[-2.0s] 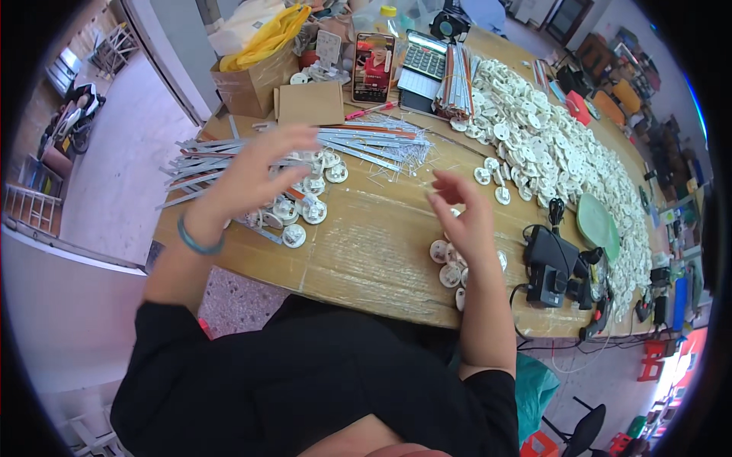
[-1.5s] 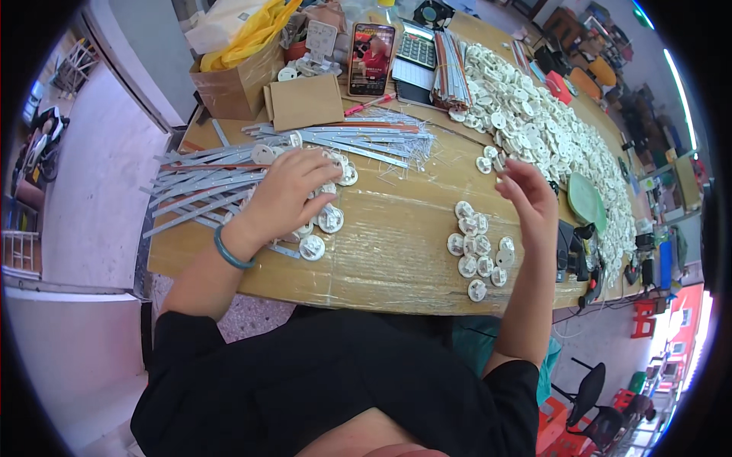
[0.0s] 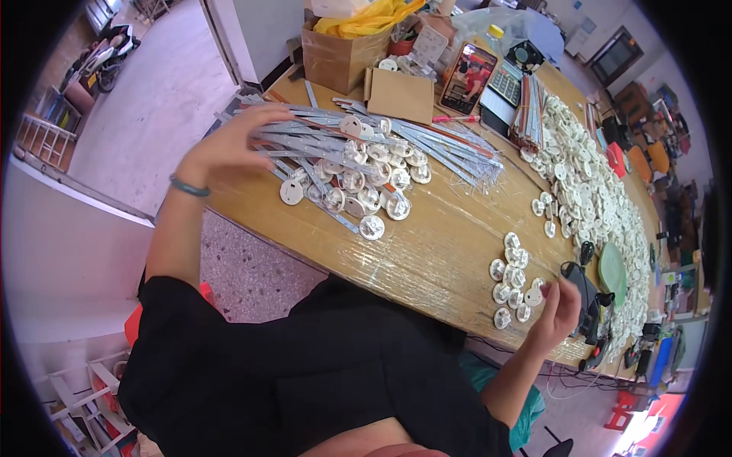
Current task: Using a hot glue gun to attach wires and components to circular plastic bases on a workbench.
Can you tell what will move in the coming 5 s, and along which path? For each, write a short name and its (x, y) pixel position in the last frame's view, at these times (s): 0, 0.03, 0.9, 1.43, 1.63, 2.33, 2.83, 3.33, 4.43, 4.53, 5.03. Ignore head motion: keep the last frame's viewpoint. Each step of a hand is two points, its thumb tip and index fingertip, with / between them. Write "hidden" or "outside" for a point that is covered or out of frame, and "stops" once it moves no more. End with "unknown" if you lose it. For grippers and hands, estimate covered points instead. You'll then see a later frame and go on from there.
bunch of loose grey and orange LED strips: (435, 139) (435, 139) (435, 139) (435, 139) (435, 139) (435, 139) (435, 139) (405, 133) stops
bunch of white bases with attached strips: (343, 163) (343, 163) (318, 177) (332, 169) (332, 167) (331, 164) (337, 167) stops
left hand: (273, 162)/(291, 119) (265, 170)/(288, 117) (299, 217)/(314, 151) (297, 203)/(317, 139) (317, 222)/(348, 152) (379, 189)/(390, 147) (389, 174)/(392, 141) stops
right hand: (550, 287)/(554, 280) (548, 278)/(553, 270) (304, 135)/(311, 127) (426, 155)/(426, 128) (424, 160)/(425, 141) (396, 179)/(400, 157) (438, 165)/(439, 114) (437, 156)/(430, 123) (420, 115)/(432, 102) (419, 120)/(431, 108) (435, 153)/(428, 115)

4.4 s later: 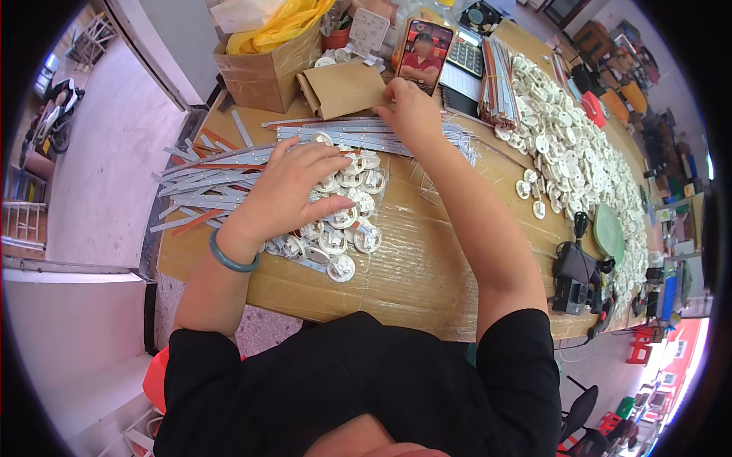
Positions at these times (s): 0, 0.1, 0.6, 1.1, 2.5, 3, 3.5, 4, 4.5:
pink pen: (418, 116) (418, 116) (418, 116) (418, 116) (418, 116) (418, 116) (425, 118) (516, 143) (317, 111)
bunch of loose grey and orange LED strips: (359, 133) (360, 134) (359, 132) (358, 132) (402, 142) (394, 148) stops
right hand: (376, 112)/(388, 94) (376, 119)/(388, 102) (401, 154)/(386, 111) (407, 149)/(395, 121) (435, 163)/(446, 146) (424, 138)/(435, 133) (446, 128)/(444, 118) (506, 156)/(510, 153) (364, 131)/(361, 115)

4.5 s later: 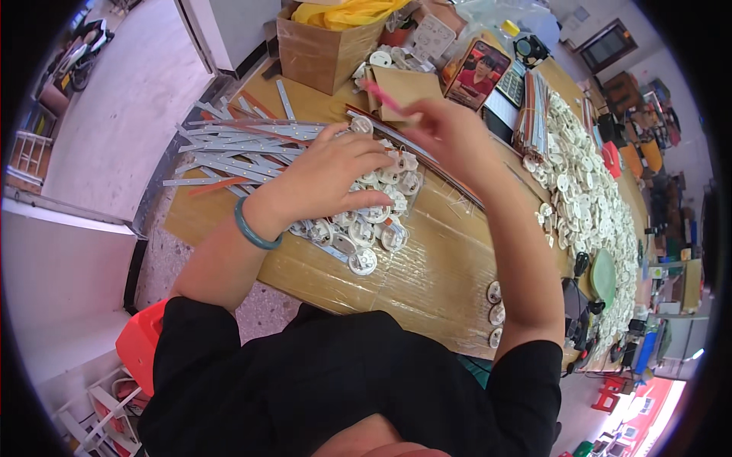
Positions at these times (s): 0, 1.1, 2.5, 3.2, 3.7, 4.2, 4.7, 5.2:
black and red soldering gun: (583, 352) (583, 352) (583, 352) (585, 352) (605, 361) (572, 334) (564, 341) (556, 325)
pink pen: (389, 103) hidden hidden hidden (459, 97) stops
folded brown cardboard: (407, 89) (393, 96) (426, 107) stops
white round plastic base: (511, 278) (511, 278) (511, 278) (511, 278) (511, 278) (511, 278) (512, 281) (473, 284)
left hand: (383, 203)/(389, 163) (386, 213)/(393, 175) (368, 142)/(385, 115) (366, 281)/(378, 279) (371, 284)/(383, 282) (458, 295)/(471, 289) (500, 278)/(518, 277) (470, 274)/(481, 258)
right hand: (416, 133)/(417, 117) (410, 84)/(405, 76) (560, 361)/(561, 357) (575, 357)/(577, 360) (591, 365)/(590, 356) (555, 347)/(552, 333) (537, 355)/(546, 338) (534, 343)/(537, 325)

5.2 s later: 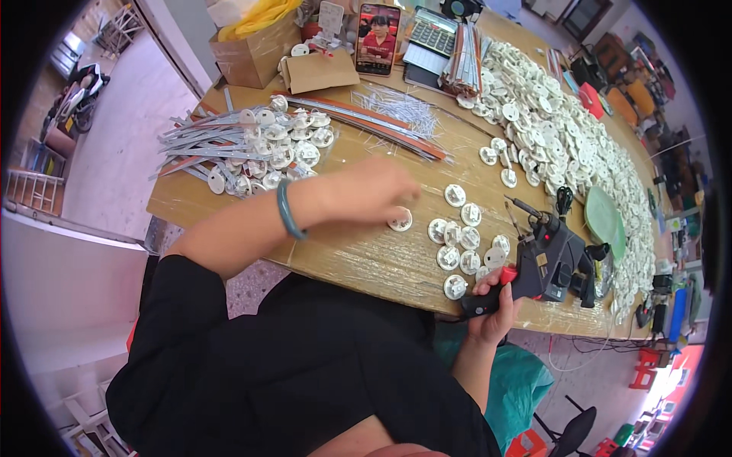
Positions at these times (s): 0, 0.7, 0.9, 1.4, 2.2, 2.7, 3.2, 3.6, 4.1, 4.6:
black and red soldering gun: (534, 262) (534, 258) (534, 258) (532, 257) (533, 259) (505, 251) (497, 254) (485, 243) (473, 239) (476, 250)
single grey LED strip with wire leads: hidden hidden hidden (323, 89) (321, 208) (399, 277) (323, 302) (408, 268) (397, 255) (267, 219)
left hand: (398, 210)/(409, 193) (401, 140)/(399, 135) (398, 142)/(398, 137) (428, 144)/(453, 136) (414, 247)/(410, 228) (427, 292)/(420, 266) (413, 280)/(412, 275) (409, 276)/(409, 270) (403, 261)/(401, 264) (353, 229)/(351, 220)
right hand: (506, 285)/(508, 264) (506, 284)/(507, 263) (505, 283)/(509, 264) (504, 284)/(508, 263) (504, 285)/(509, 264) (440, 288)/(472, 252) (435, 271)/(469, 245) (422, 268)/(454, 242) (411, 268)/(440, 244) (443, 281)/(453, 258)

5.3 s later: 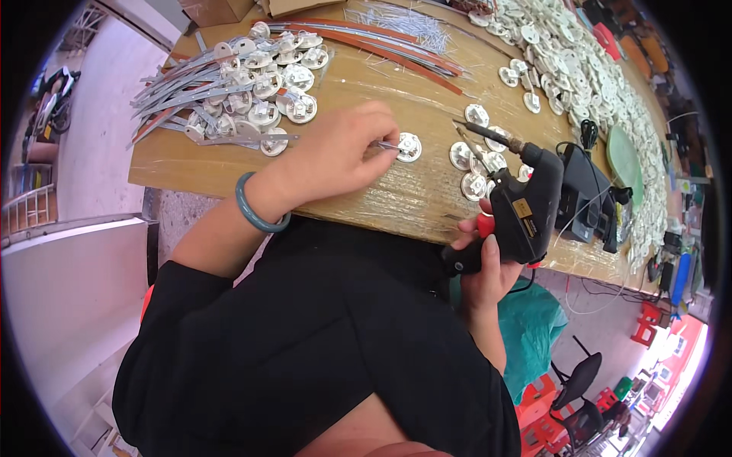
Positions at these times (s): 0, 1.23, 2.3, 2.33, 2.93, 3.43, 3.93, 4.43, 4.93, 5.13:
black and red soldering gun: (522, 213) (507, 210) (509, 208) (509, 209) (496, 221) (490, 223) (495, 221) stops
single grey LED strip with wire leads: (294, 138) (313, 142) (253, 141) (253, 141) (293, 148) (304, 160) (305, 159) (298, 142) (302, 152) (302, 151)
white round plastic base: (407, 147) (411, 149) (401, 161) (401, 161) (401, 161) (406, 162) (414, 162) (408, 155) (403, 150) (402, 149)
left hand: (390, 148)/(384, 141) (405, 177)/(406, 168) (404, 159)/(408, 150) (403, 160)/(407, 150) (385, 164)/(384, 158) (398, 172)/(395, 166) (405, 182)/(403, 171) (396, 180)/(400, 168) stops
right hand: (489, 237)/(486, 210) (480, 240)/(483, 212) (480, 236)/(483, 212) (480, 236)/(483, 212) (477, 252)/(487, 221) (471, 251)/(483, 224) (475, 250)/(486, 225) stops

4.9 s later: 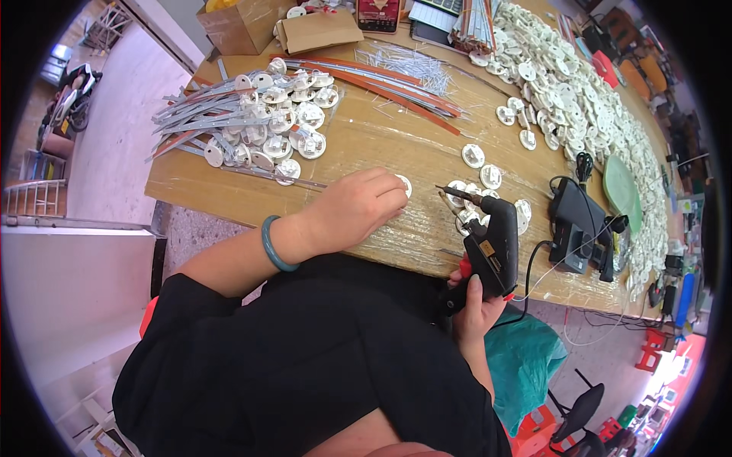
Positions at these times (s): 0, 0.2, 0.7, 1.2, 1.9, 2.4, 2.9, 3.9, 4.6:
black and red soldering gun: (491, 251) (492, 252) (493, 252) (493, 254) (494, 255) (496, 255) (501, 251) (495, 207) (498, 210)
single grey LED strip with wire leads: (311, 185) (311, 185) (307, 189) (308, 182) (306, 180) (305, 181) (300, 183) (318, 278) (379, 236)
left hand: (399, 216)/(399, 206) (398, 215)/(397, 205) (399, 209)/(401, 199) (392, 209)/(398, 194) (383, 202)/(395, 189) (383, 205)/(396, 188) (390, 207)/(396, 187) (420, 247)/(418, 242) (398, 245)/(398, 238)
right hand: (473, 278)/(478, 256) (471, 279)/(479, 257) (473, 279)/(479, 256) (471, 282)/(482, 258) (470, 281)/(482, 257) (475, 280)/(481, 257) (480, 277)/(484, 255) (431, 247)/(471, 207) (440, 246)/(475, 213)

